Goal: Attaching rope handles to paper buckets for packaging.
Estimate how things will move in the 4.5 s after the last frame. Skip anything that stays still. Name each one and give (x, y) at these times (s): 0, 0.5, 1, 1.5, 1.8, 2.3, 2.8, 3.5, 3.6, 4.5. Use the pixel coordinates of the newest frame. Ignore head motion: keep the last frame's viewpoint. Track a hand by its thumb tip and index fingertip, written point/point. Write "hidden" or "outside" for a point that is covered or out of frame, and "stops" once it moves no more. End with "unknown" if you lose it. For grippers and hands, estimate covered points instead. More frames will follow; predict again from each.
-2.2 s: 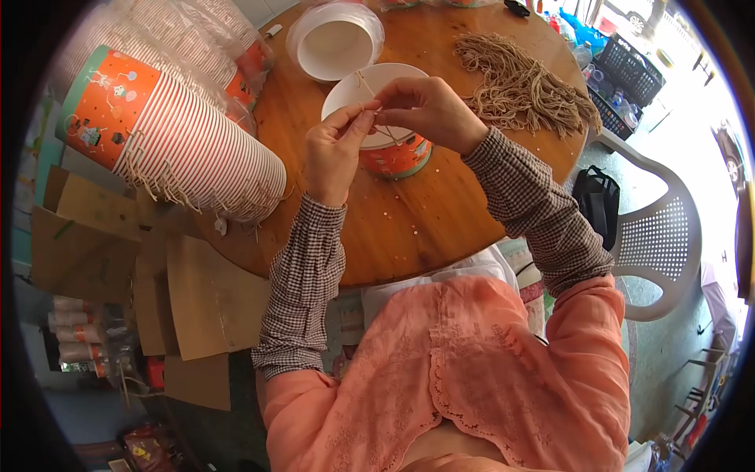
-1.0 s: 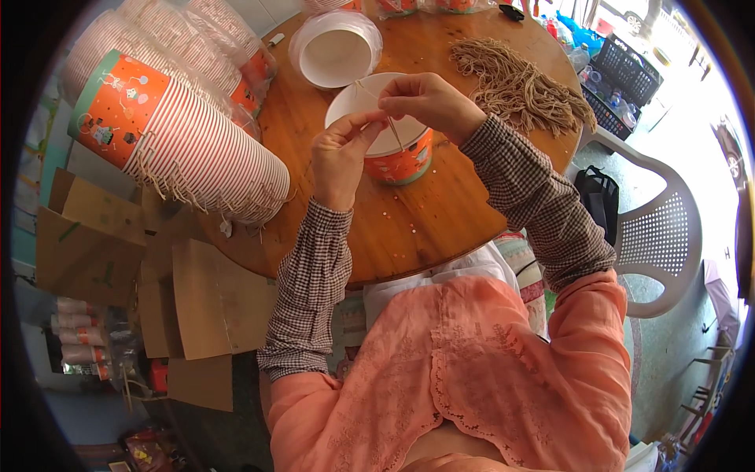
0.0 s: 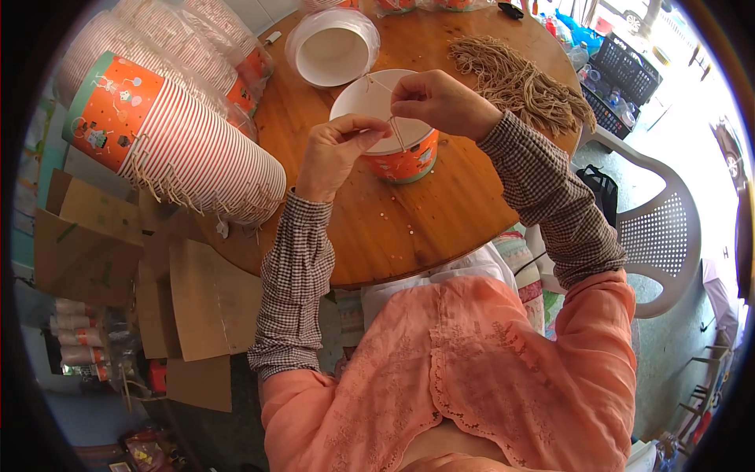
orange paper bucket: (387, 131) (388, 135) (395, 134) (403, 138) (402, 141) (405, 133) (403, 134) (403, 132) (402, 132) (396, 131)
tan rope handle: (393, 120) (387, 125) (387, 128) (403, 138) (401, 145) (387, 131) (391, 132) (390, 131) (389, 132) (386, 124)
left hand: (382, 133)/(388, 126) (373, 146)/(383, 140) (388, 163)/(398, 161) (386, 151)/(396, 147) (385, 154)/(395, 151) (361, 122)/(369, 113) (375, 126)/(378, 120) (374, 126)/(383, 126) (371, 129)/(384, 127) (369, 122)/(383, 127)
right hand: (396, 108)/(399, 107) (391, 112)/(396, 113) (392, 122)/(396, 124) (400, 117)/(401, 131) (402, 139)/(401, 141) (388, 127)/(388, 126) (393, 124)/(396, 122) (397, 124)/(402, 122) (396, 125)/(399, 122) (399, 117)/(401, 104)

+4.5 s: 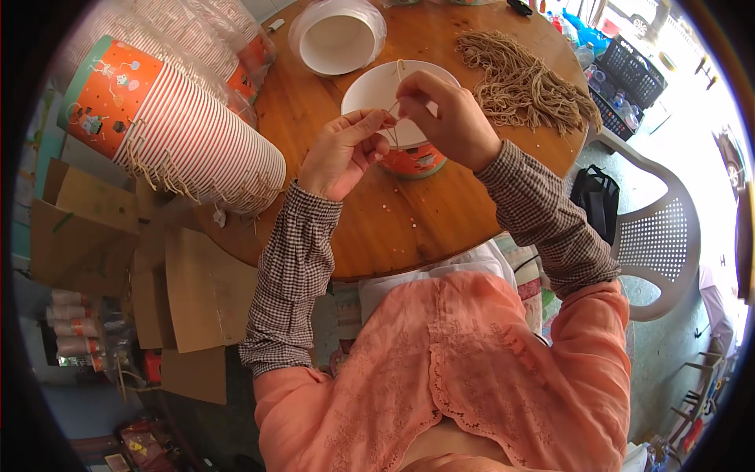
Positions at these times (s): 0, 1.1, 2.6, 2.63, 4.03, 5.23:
orange paper bucket: (403, 122) (398, 120) (399, 119) (402, 120) (408, 119) outside
tan rope handle: (393, 113) (393, 121) (397, 125) (397, 127) (432, 100) hidden
left hand: (375, 111)/(389, 116) (383, 123)/(384, 125) (393, 121)/(390, 119) (394, 123)/(391, 122) (394, 145)/(388, 146) (141, 46)/(152, 41)
right hand: (407, 107)/(409, 94) (412, 116)/(407, 111) (410, 116)/(404, 101) (409, 114)/(403, 97) (457, 50)/(456, 42) (428, 239)/(422, 233)

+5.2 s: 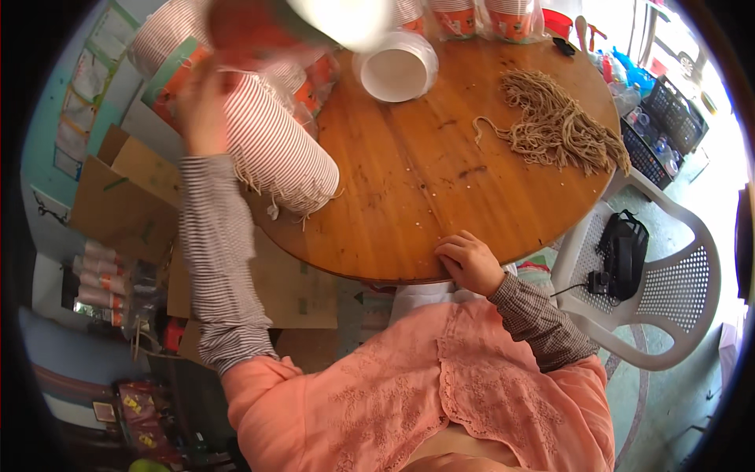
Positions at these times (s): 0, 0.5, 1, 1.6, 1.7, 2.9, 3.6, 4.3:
orange paper bucket: (295, 24) (172, 82) (190, 89) stops
short stack of nested paper buckets: (395, 68) (395, 68) (395, 68) (395, 68) (395, 68) (406, 69) (392, 93) (407, 122)
clear plastic sleeve: (401, 40) (401, 40) (401, 40) (401, 40) (401, 40) (393, 44) (384, 62) (390, 66)
orange paper bucket: (394, 74) (394, 74) (394, 74) (394, 74) (394, 74) (412, 81) (395, 124) (412, 163)
left hand: (226, 57)/(235, 54) (154, 138)/(160, 139) (151, 82)/(141, 71) (385, 126)/(380, 115) (383, 119)/(376, 112) (364, 92)/(379, 91) (366, 92)/(384, 87) (366, 103)/(365, 103)
right hand: (450, 258)/(446, 251) (448, 259)/(445, 255) (451, 258)/(446, 253) (441, 117)/(438, 116) (441, 105)/(442, 103) (434, 84)/(437, 76) (433, 110)/(433, 92) (435, 91)/(437, 88)

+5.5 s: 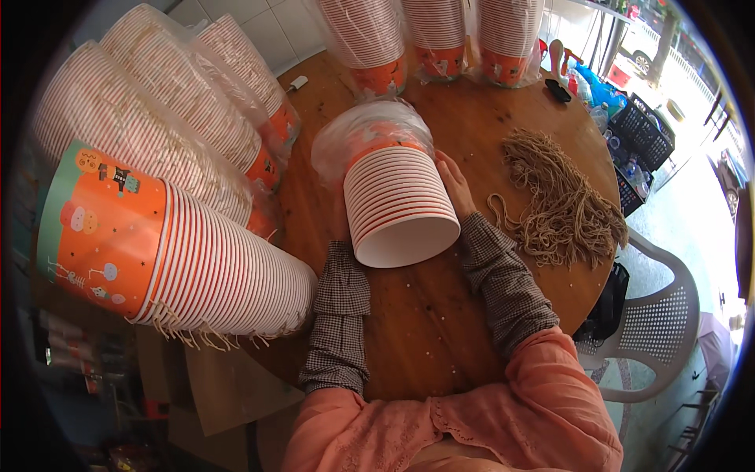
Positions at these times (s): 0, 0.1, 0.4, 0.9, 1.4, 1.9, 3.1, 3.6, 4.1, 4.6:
short stack of nested paper buckets: (395, 195) (437, 192) (422, 190) (422, 182) (424, 166) (422, 157) (417, 131) stops
clear plastic sleeve: (368, 130) (422, 128) stops
orange paper bucket: (406, 238) (442, 233) (428, 227) (428, 213) (438, 194) (428, 185) stops
tan rope handle: hidden hidden hidden hidden hidden hidden (518, 208) (518, 208) (518, 205) (523, 239)
left hand: (327, 194)/(339, 183) (375, 178)/(390, 172) (357, 212)/(364, 205) (394, 228)/(382, 231) (404, 217)/(393, 219) (397, 206)/(387, 208) (438, 242)/(434, 246) (457, 244)/(453, 246) (459, 246)/(455, 248) (483, 245)/(481, 238)
right hand: (442, 161)/(434, 152) (485, 169)/(479, 161) (493, 205)/(486, 200) (469, 217)/(480, 214) (476, 188)/(488, 186) (464, 189)/(474, 188) (540, 212)/(545, 210) (544, 204)/(547, 206) (528, 211)/(536, 215) (534, 213)/(532, 215)

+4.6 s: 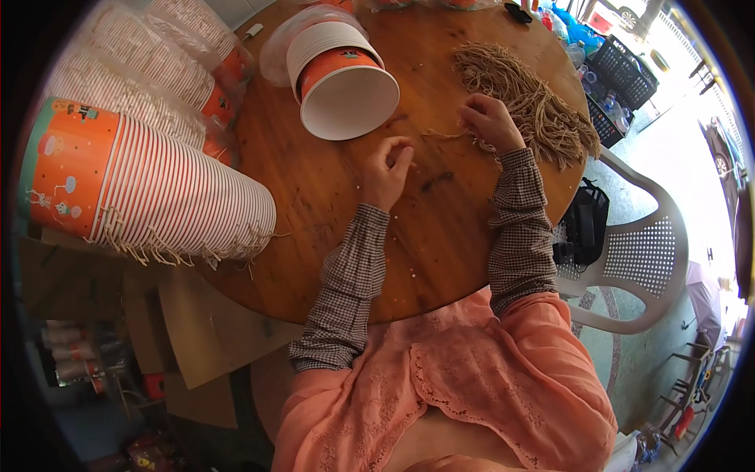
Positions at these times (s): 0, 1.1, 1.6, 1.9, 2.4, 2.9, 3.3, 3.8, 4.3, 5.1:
orange paper bucket: (348, 94) (348, 94) (348, 94) (348, 94) (348, 94) (348, 94) (348, 94) (348, 94) (333, 97) (310, 109)
tan rope handle: (454, 135) (467, 118) (445, 125) (404, 143) (396, 157) (387, 147) (389, 158) (439, 132) (444, 125) (415, 142)
left hand: (411, 147)/(409, 142) (433, 111)/(432, 108) (416, 146)/(416, 141) (396, 153)/(395, 146) (373, 156)/(370, 153) (363, 145)/(366, 153) (377, 150)/(376, 162) (370, 152)/(365, 148) (361, 147)/(338, 113) (339, 145)/(335, 135)
right hand: (462, 106)/(461, 110) (494, 90)/(492, 90) (449, 116)/(452, 117) (403, 141)/(403, 150) (403, 155)/(401, 151) (391, 152)/(390, 151) (388, 158)/(387, 158) (392, 137)/(392, 136) (397, 105)/(394, 107) (360, 176)/(360, 172)

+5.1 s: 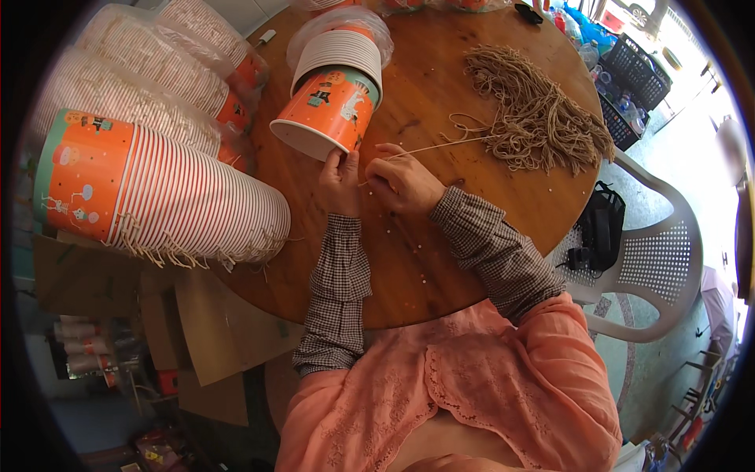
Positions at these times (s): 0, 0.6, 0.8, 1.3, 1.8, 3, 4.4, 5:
orange paper bucket: (328, 113) (338, 111) (340, 110) (345, 110) (349, 110) (346, 110) (349, 109) (339, 116)
tan rope handle: (431, 147) (434, 152) (435, 150) (434, 151) (432, 155) (445, 163) (441, 165) (435, 147)
left hand: (356, 149)/(353, 140) (351, 150)/(351, 142) (356, 149)/(355, 142) (353, 149)/(363, 152) (358, 150)/(367, 158) (351, 146)/(357, 147) (376, 153)/(372, 155) (396, 157)/(391, 157)
right hand: (377, 181)/(376, 177) (370, 195)/(369, 192) (374, 194)/(372, 190) (374, 194)/(372, 192) (377, 189)/(376, 187) (386, 154)/(389, 153) (383, 160)/(387, 149) (383, 173)/(380, 152)

